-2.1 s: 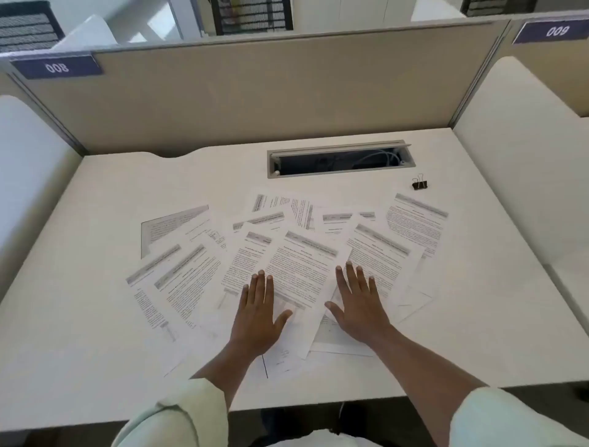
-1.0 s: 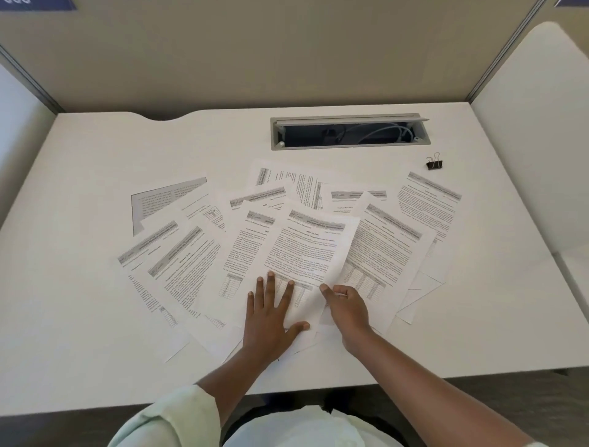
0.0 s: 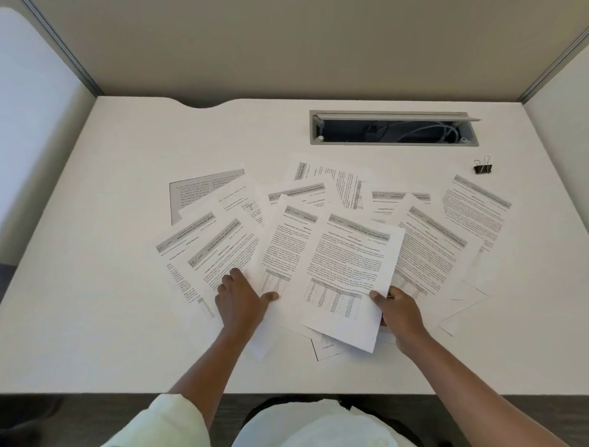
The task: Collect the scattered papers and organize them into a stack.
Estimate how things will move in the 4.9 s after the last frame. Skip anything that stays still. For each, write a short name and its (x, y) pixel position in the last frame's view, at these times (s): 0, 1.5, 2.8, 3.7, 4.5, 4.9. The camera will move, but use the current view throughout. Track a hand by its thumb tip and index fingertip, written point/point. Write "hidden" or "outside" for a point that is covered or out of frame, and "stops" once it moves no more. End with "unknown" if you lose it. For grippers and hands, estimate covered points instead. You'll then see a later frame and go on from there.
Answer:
stack of printed papers: (344, 275) (308, 278) (308, 215) (292, 271) (291, 284) (291, 288)
printed sheet with header and table: (285, 253) (306, 278) (305, 217) (290, 271) (289, 284) hidden
printed sheet with header and table: (425, 258) (425, 258) (425, 258) (415, 256) (409, 254) (301, 258)
left hand: (278, 296)/(240, 282) (274, 284)/(280, 276) (259, 230)/(260, 220) (259, 270)/(261, 260) (262, 280)/(265, 270) (251, 261)/(260, 262)
right hand: (373, 292)/(372, 293) (356, 273)/(350, 292) (344, 239)/(341, 227) (359, 290)/(401, 260) (381, 281)/(379, 281) (291, 308)/(287, 309)

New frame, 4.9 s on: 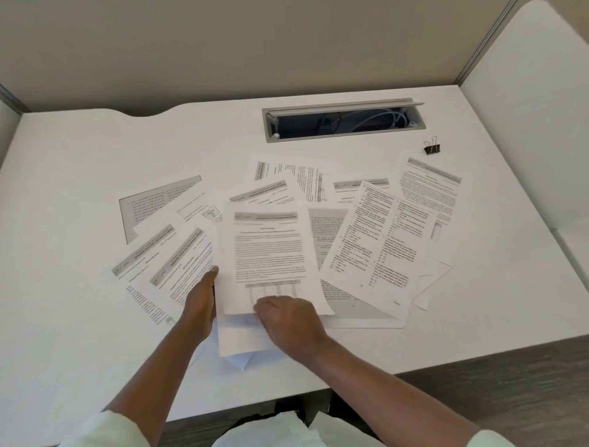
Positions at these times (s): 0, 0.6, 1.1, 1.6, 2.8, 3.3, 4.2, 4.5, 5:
stack of printed papers: (264, 290) (262, 286) (262, 287) (258, 293) (246, 287) (260, 289) stops
printed sheet with header and table: (271, 258) (261, 276) (261, 277) hidden hidden hidden hidden hidden hidden
white two-column sheet: (380, 247) (379, 248) (364, 246) (269, 264) (245, 282) hidden hidden hidden hidden
gray two-column sheet: (336, 267) (336, 267) (336, 267) (336, 267) (349, 262) (266, 276) (261, 286) (271, 285) (263, 287)
two-column sheet with border: hidden hidden hidden hidden (314, 297) (314, 297) (331, 263) (333, 266) (350, 238)
left hand: (219, 269)/(229, 268) (226, 292)/(229, 279) (226, 293)/(229, 279) (216, 262)/(226, 266) (207, 283)/(207, 278) (221, 270)/(230, 274) (224, 292)/(221, 282) (226, 291)/(223, 281) (229, 290)/(226, 279)
right hand: (266, 311)/(263, 312) (319, 276)/(355, 241) (338, 278)/(347, 254) (249, 310)/(245, 289) (334, 291)/(333, 270) (248, 308)/(237, 297) (335, 289)/(377, 278) (337, 287)/(367, 280) (385, 235)/(391, 243)

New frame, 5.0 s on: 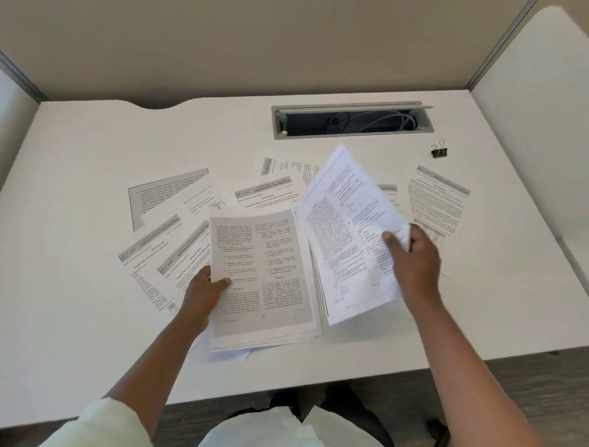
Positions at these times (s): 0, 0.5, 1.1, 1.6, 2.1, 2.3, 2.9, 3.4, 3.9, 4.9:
stack of printed papers: (263, 279) (269, 279) (284, 277) (291, 280) (298, 280) (298, 281) (288, 284) (294, 281) stops
gray two-column sheet: (261, 274) (227, 278) hidden hidden hidden hidden hidden hidden hidden hidden
two-column sheet with border: (352, 235) (297, 257) (282, 273) (287, 279) (294, 280) (294, 280) (284, 284) hidden hidden hidden
printed sheet with header and table: (390, 195) (390, 195) (390, 195) (391, 220) (393, 219) (392, 220) (400, 210) (319, 260) (304, 269) (294, 270)
printed sheet with header and table: hidden hidden hidden hidden (515, 229) (515, 229) (515, 229) (515, 229) (515, 229) (459, 214)
left hand: (230, 281)/(227, 270) (241, 269)/(240, 267) (251, 283)/(248, 272) (259, 291)/(255, 280) (266, 294)/(262, 283) (267, 295)/(263, 284) (258, 298)/(256, 289) (250, 278)/(255, 280) (264, 294)/(260, 284) (259, 280)/(262, 278)
right hand: (386, 234)/(392, 242) (333, 259)/(334, 265) (346, 267)/(370, 239) (363, 276)/(377, 245) (388, 257)/(387, 245) (393, 251)/(392, 239) (403, 228)/(396, 239) (316, 291)/(309, 278) (354, 298)/(353, 250) (346, 280)/(332, 264)

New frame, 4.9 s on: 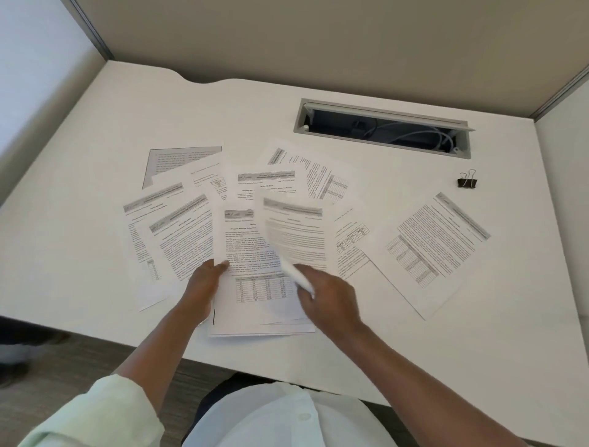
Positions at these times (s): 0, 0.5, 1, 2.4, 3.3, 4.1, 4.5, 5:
printed sheet with header and table: (294, 241) (263, 268) (271, 269) hidden hidden hidden hidden hidden
printed sheet with header and table: (428, 249) (428, 249) (430, 246) (259, 270) (259, 274) hidden hidden hidden
printed sheet with header and table: (350, 241) (350, 241) (350, 241) (350, 241) (367, 238) (263, 286) (260, 280) (230, 280)
left hand: (228, 261)/(232, 260) (234, 275)/(235, 264) (233, 272)/(233, 264) (229, 277)/(230, 268) (229, 282)/(231, 270) (238, 274)/(236, 264) (234, 276)/(233, 256) (227, 261)/(236, 246)
right hand: (300, 286)/(293, 266) (265, 302)/(278, 265) (377, 271)/(412, 247) (320, 300)/(336, 255) (387, 265)/(387, 264) (288, 288)/(288, 281) (316, 248)/(316, 258) (308, 262)/(303, 250)

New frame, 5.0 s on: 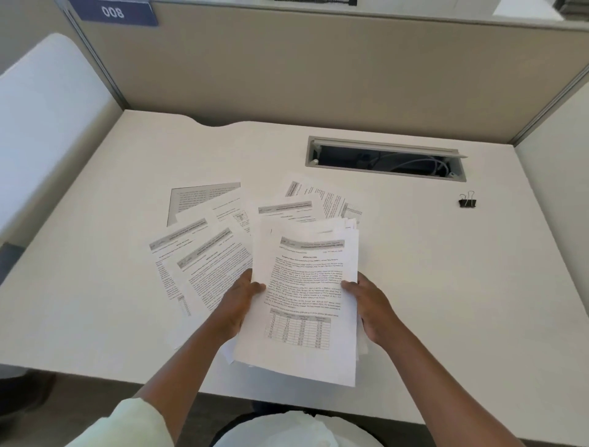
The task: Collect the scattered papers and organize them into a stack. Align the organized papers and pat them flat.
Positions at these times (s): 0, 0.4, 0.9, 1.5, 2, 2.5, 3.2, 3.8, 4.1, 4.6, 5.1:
stack of printed papers: (304, 300) (303, 233) (295, 244) (298, 256) (298, 247) (289, 240) (291, 242) (305, 236) (343, 247) (350, 300) (348, 300)
printed sheet with header and table: (216, 272) (216, 272) (216, 272) (216, 272) (216, 272) (216, 272) (216, 272) (216, 272) (216, 272) (233, 283) (242, 268)
left hand: (264, 289)/(271, 274) (258, 256)/(260, 237) (254, 258)/(255, 239) (252, 248)/(256, 238) (253, 260)/(256, 235) (243, 214)/(235, 188) (248, 230)/(245, 204) (259, 242)/(265, 223) (274, 270)/(250, 244) (283, 315)/(245, 276) (269, 303)/(264, 270)
right hand: (342, 284)/(334, 273) (347, 256)/(343, 240) (333, 263)/(332, 243) (337, 260)/(335, 258) (334, 270)/(338, 249) (342, 239)/(346, 230) (335, 248)/(337, 228) (337, 255)/(333, 243) (380, 254)/(376, 250) (385, 299)/(381, 297) (384, 299)/(379, 296)

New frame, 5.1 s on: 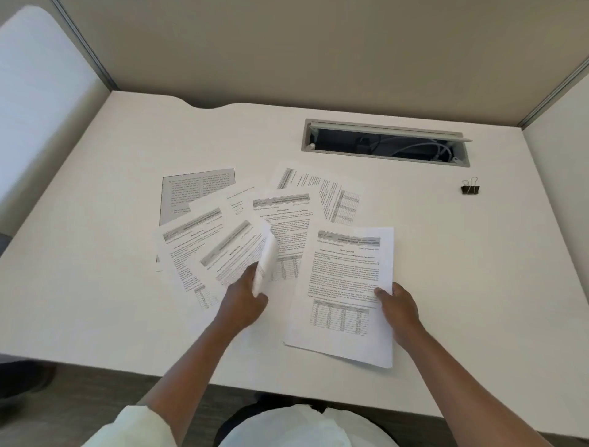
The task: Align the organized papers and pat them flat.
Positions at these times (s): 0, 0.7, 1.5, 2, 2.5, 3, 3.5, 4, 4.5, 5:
stack of printed papers: (343, 291) (344, 292) (389, 293) (387, 294) (385, 294) (371, 295) (363, 289) (353, 288) (340, 296) (321, 294)
printed sheet with header and table: (236, 258) (351, 291) (395, 290) (395, 293) (394, 295) hidden hidden hidden hidden hidden
printed sheet with header and table: (288, 235) (288, 235) (293, 241) (300, 245) (302, 237) (355, 251) (362, 285) (350, 285) (337, 292) hidden
printed sheet with header and table: (188, 255) (188, 255) (188, 255) (188, 255) (188, 255) (188, 255) (188, 255) (229, 273) (262, 254) (293, 287)
left hand: (261, 295)/(257, 261) (359, 346)/(351, 291) (315, 289)/(286, 251) (324, 298)/(291, 257) (279, 289)/(290, 246) (335, 303)/(348, 274) (327, 313)/(300, 269) (283, 301)/(252, 272) (288, 304)/(293, 260) (325, 350)/(330, 305)
right hand: (380, 290)/(375, 287) (378, 287)/(372, 287) (432, 294)/(425, 295) (431, 296)/(425, 297) (427, 296)/(420, 295) (410, 285)/(401, 289) (397, 288)/(392, 287) (385, 291)/(382, 290) (369, 294)/(365, 293) (353, 292)/(352, 293)

